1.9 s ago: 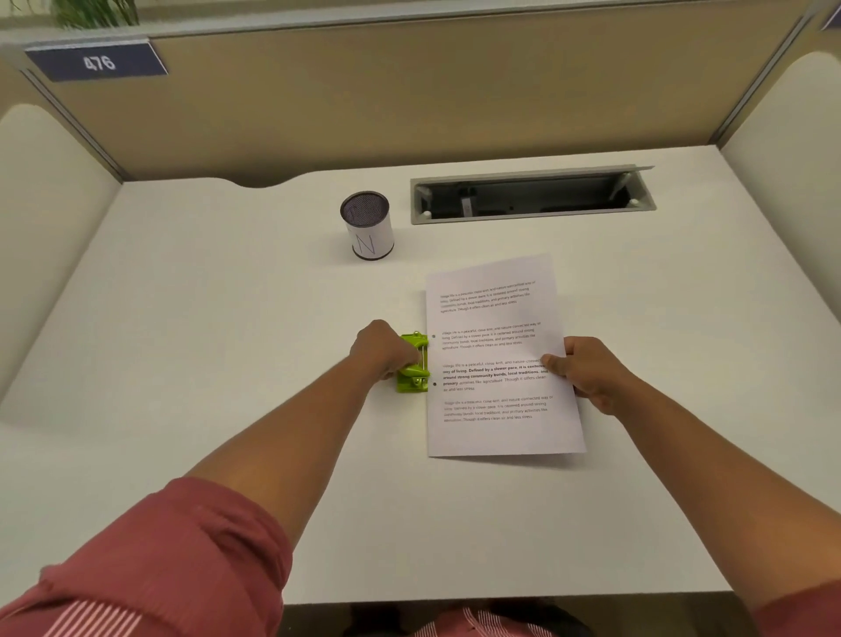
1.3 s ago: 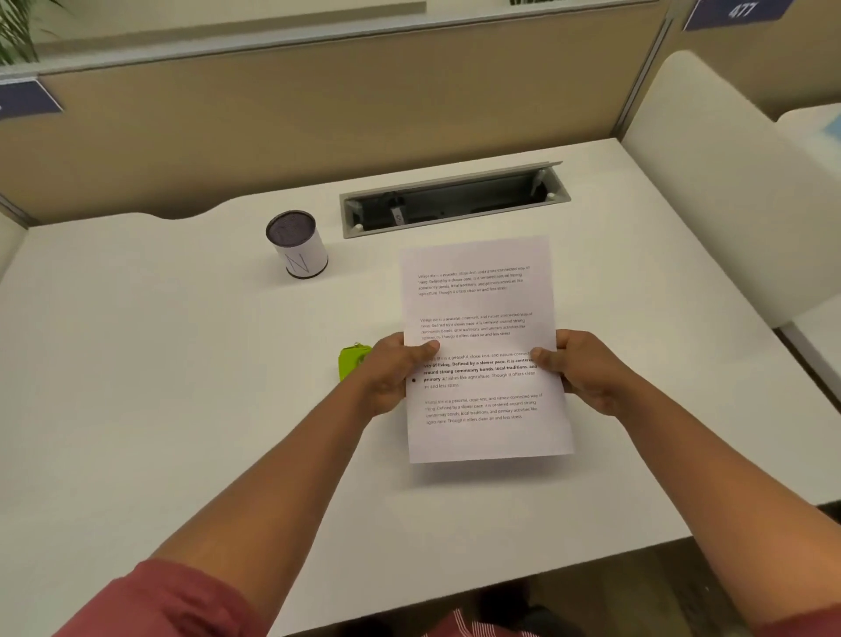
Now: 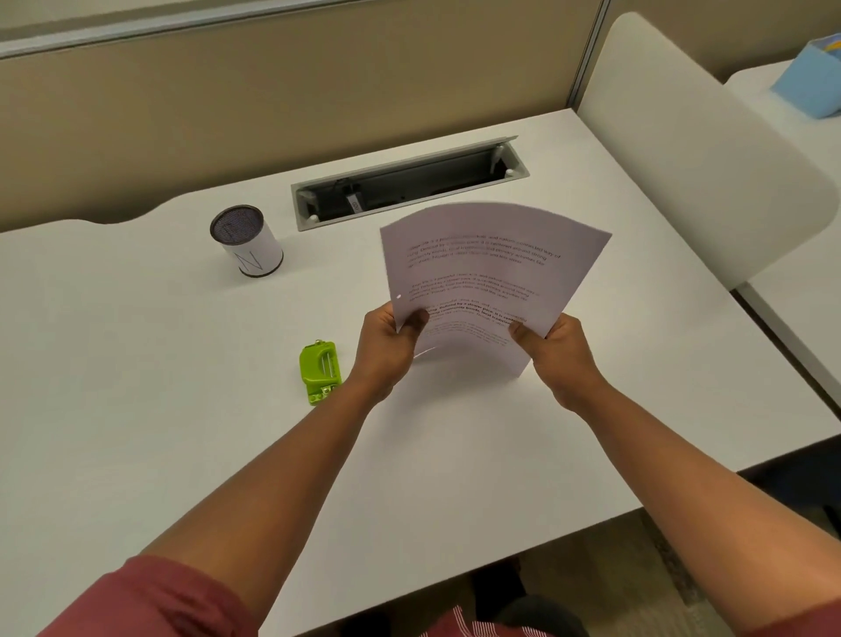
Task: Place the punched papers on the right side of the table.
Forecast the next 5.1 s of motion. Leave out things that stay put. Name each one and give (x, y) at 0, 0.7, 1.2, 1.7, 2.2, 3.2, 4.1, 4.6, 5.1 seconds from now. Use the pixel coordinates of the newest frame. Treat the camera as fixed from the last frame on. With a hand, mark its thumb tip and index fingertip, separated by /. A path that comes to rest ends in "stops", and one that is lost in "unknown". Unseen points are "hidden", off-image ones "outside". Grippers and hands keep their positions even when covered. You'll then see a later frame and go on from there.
printed white papers: (476, 292) (466, 222) (500, 255) (491, 298) (492, 281) (488, 279) (619, 278) (615, 294) (616, 292)
left hand: (421, 308)/(431, 296) (451, 285)/(448, 267) (421, 284)/(407, 270) (407, 287)/(407, 267) (415, 297)/(413, 277) (413, 318)/(413, 302) (552, 213)/(514, 229) (583, 284)/(573, 271) (585, 276)/(578, 266)
right hand: (512, 322)/(507, 304) (531, 309)/(534, 283) (569, 305)/(567, 282) (573, 311)/(568, 295) (558, 325)/(555, 308) (546, 334)/(546, 316) (677, 331)/(681, 312) (678, 331)/(681, 318) (711, 314)/(716, 299)

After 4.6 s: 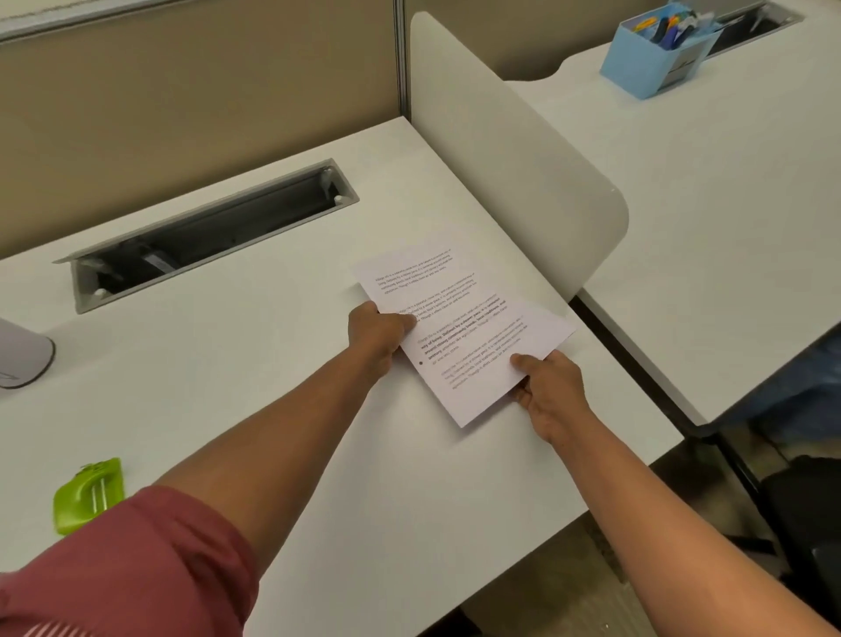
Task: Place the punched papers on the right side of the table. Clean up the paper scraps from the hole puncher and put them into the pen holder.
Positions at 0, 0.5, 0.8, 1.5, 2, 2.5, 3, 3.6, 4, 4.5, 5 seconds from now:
printed white papers: (455, 326) (458, 322) (457, 322) (456, 321) (459, 318) (475, 310) stops
green hole puncher: (89, 496) (89, 496) (89, 496) (89, 496) (89, 496) (89, 496) (89, 496) (93, 506) (98, 504) (96, 505) (81, 513)
left hand: (413, 325)/(401, 311) (414, 315)/(408, 304) (415, 313)/(400, 305) (419, 311)/(386, 294) (417, 306)/(377, 287) (276, 366)/(267, 358) (65, 483)/(38, 477) (106, 494)/(74, 491) (108, 494)/(79, 494) (106, 490)/(66, 505) (95, 494)/(47, 518)
right hand: (513, 361)/(516, 346) (547, 335)/(551, 316) (543, 336)/(552, 311) (540, 336)/(553, 310) (505, 341)/(530, 311) (347, 396)/(371, 347) (101, 551)/(107, 448) (99, 552)/(95, 443) (96, 555)/(94, 448) (97, 552)/(95, 445) (89, 559)/(78, 455)

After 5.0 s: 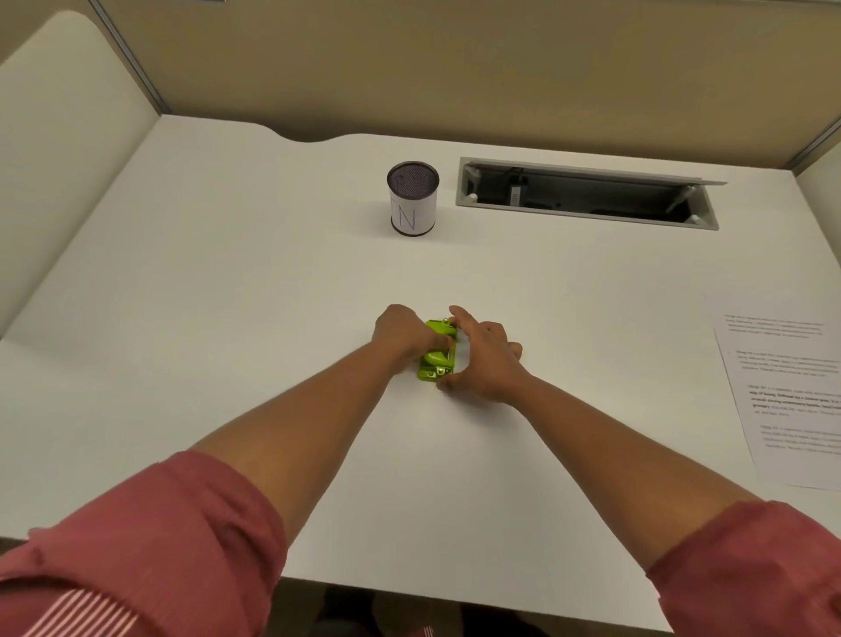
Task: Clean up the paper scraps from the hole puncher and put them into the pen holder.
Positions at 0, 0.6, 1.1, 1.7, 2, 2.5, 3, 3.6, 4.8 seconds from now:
green hole puncher: (438, 349) (374, 337) (260, 344) (220, 341) stops
tiny paper scrap: hidden hidden hidden (441, 377) (441, 377) (441, 377) (441, 377) (437, 373) (436, 298)
left hand: (451, 343)/(419, 339) (378, 328)/(355, 323) (259, 343)/(241, 339) (219, 339)/(202, 336) (227, 312)/(203, 304) (384, 330)/(378, 311) (397, 332)/(388, 305) (397, 331)/(386, 301) (383, 317)/(364, 293)
right hand: (434, 384)/(452, 309) (368, 370)/(392, 293) (255, 377)/(277, 306) (207, 368)/(244, 302) (222, 368)/(248, 297) (409, 353)/(410, 334) (447, 381)/(445, 377) (454, 374)/(451, 381) (435, 295)/(445, 291)

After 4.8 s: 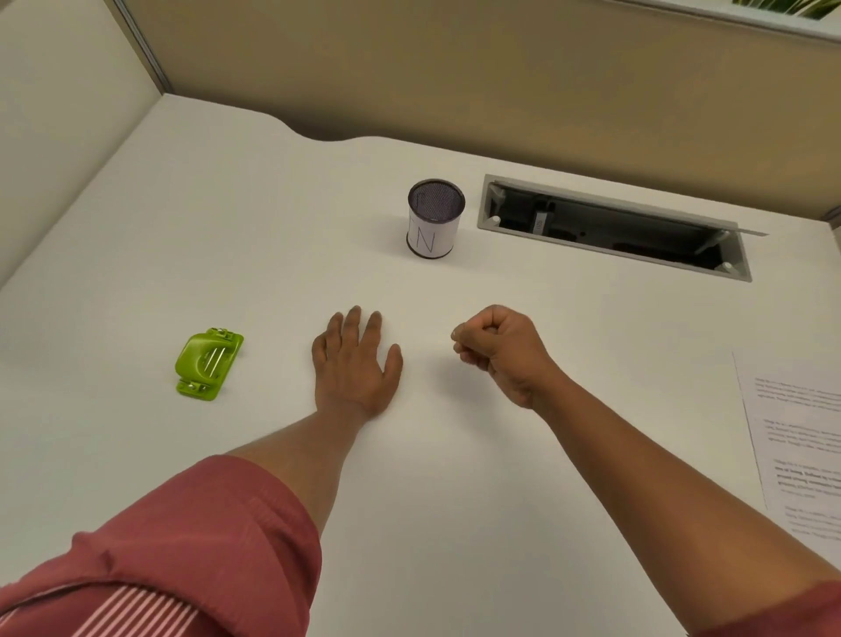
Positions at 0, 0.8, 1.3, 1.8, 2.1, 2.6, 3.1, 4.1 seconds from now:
tiny paper scrap: (455, 341) (447, 196) hidden hidden hidden hidden hidden hidden
tiny paper scrap: (456, 367) (456, 367) hidden hidden hidden (454, 363) (464, 338) (452, 203)
right hand: (454, 338)/(466, 336) (450, 196)/(447, 192) (458, 274)/(452, 270) (464, 365)/(463, 364) (472, 361)/(466, 371) (475, 365)/(472, 369) (467, 343)/(469, 348) (460, 212)/(454, 211)

